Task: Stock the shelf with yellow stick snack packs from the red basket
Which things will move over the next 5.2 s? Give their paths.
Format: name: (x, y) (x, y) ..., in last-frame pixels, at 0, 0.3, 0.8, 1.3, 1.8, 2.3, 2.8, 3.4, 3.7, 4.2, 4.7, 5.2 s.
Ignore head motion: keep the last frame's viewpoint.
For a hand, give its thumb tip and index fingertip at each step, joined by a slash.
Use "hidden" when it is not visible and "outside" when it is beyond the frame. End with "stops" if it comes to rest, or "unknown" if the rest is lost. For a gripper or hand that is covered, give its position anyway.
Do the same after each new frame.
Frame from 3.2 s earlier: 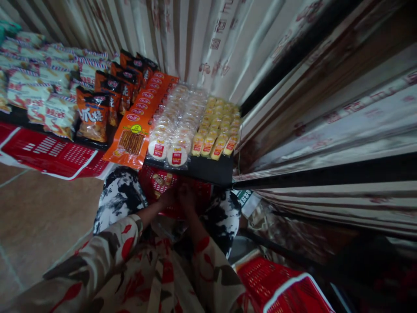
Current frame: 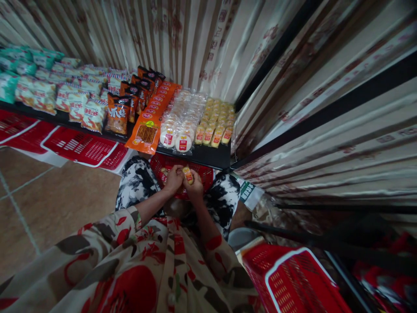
yellow stick snack pack with red label: (188, 176) (190, 175) (196, 172) (213, 157) (227, 148) (231, 141) (230, 137) stops
left hand: (183, 174)/(184, 168) (184, 174)/(186, 168) (190, 172)/(191, 167) (204, 160)/(208, 152) (211, 152)/(221, 146) (217, 153)/(224, 145) (213, 153)/(221, 145) (213, 153)/(219, 146) (212, 153)/(219, 144) (213, 153)/(219, 146) stops
right hand: (186, 178)/(190, 170) (187, 177)/(191, 170) (193, 175)/(198, 168) (208, 161)/(215, 154) (223, 151)/(230, 147) (226, 144)/(236, 140) (226, 141)/(232, 137) (224, 145)/(230, 139) (224, 143)/(232, 137) (225, 141)/(232, 136) (228, 142)/(235, 138) (225, 143)/(232, 138)

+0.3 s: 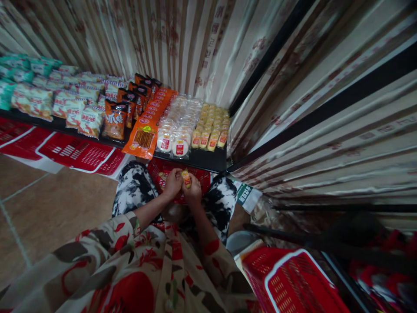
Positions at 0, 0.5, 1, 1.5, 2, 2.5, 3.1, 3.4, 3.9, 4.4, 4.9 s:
yellow stick snack pack with red label: (186, 179) (192, 176) (209, 161) (222, 152) (225, 145) (225, 142) stops
left hand: (181, 179)/(182, 172) (186, 176)/(188, 171) (200, 164)/(204, 156) (206, 156)/(216, 150) (212, 157)/(219, 150) (209, 157)/(217, 150) (208, 157)/(215, 150) (207, 157)/(215, 149) (209, 157)/(215, 150) stops
right hand: (184, 181)/(188, 174) (189, 179)/(194, 172) (204, 165)/(211, 158) (218, 155)/(225, 151) (222, 148)/(231, 144) (221, 145)/(227, 142) stops

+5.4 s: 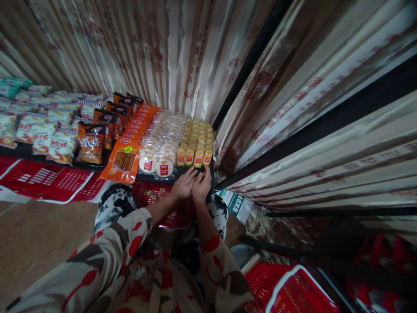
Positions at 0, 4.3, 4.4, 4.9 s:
left hand: (195, 186)/(198, 177) (173, 198)/(173, 194) (175, 200)/(175, 197) (178, 200)/(180, 197)
right hand: (202, 175)/(205, 166) (177, 199)/(175, 195) (177, 201)/(175, 197) (179, 202)/(178, 194)

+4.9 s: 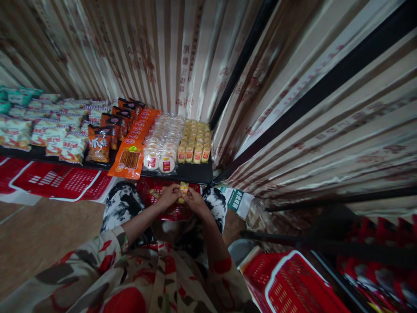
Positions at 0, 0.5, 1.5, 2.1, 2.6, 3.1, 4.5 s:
yellow stick snack pack with red label: (183, 191) (188, 183) (188, 167) (189, 164) (185, 160) stops
left hand: (181, 193)/(183, 190) (186, 185)/(186, 183) (182, 174)/(184, 168) (185, 169)/(188, 165) (181, 169)/(184, 164) (183, 171)/(186, 165) (186, 169)/(187, 162)
right hand: (182, 195)/(180, 188) (185, 189)/(187, 181) (186, 170)/(190, 162) (190, 167)/(195, 157) (187, 166)/(189, 156) (185, 165)/(187, 155) (186, 166)/(185, 160)

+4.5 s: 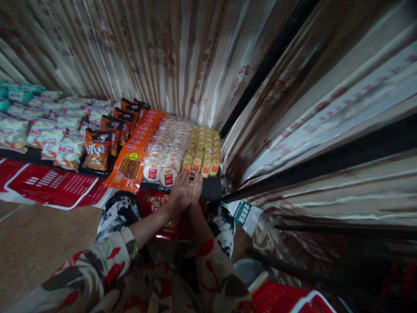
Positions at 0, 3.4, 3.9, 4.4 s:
left hand: (190, 185)/(192, 175) (178, 210)/(177, 213) unknown

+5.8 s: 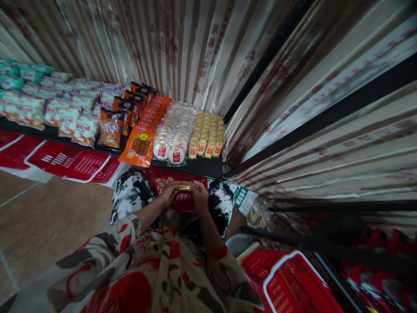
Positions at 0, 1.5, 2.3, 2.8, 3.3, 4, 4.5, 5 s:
yellow stick snack pack with red label: (185, 187) (197, 177) (204, 162) (205, 154) (203, 151) stops
left hand: (180, 188)/(180, 183) (195, 187)/(197, 177) (196, 172)/(198, 163) (193, 166)/(197, 156) (192, 164)/(199, 154) (192, 165)/(199, 156) (196, 165)/(201, 158) (193, 172)/(199, 168)

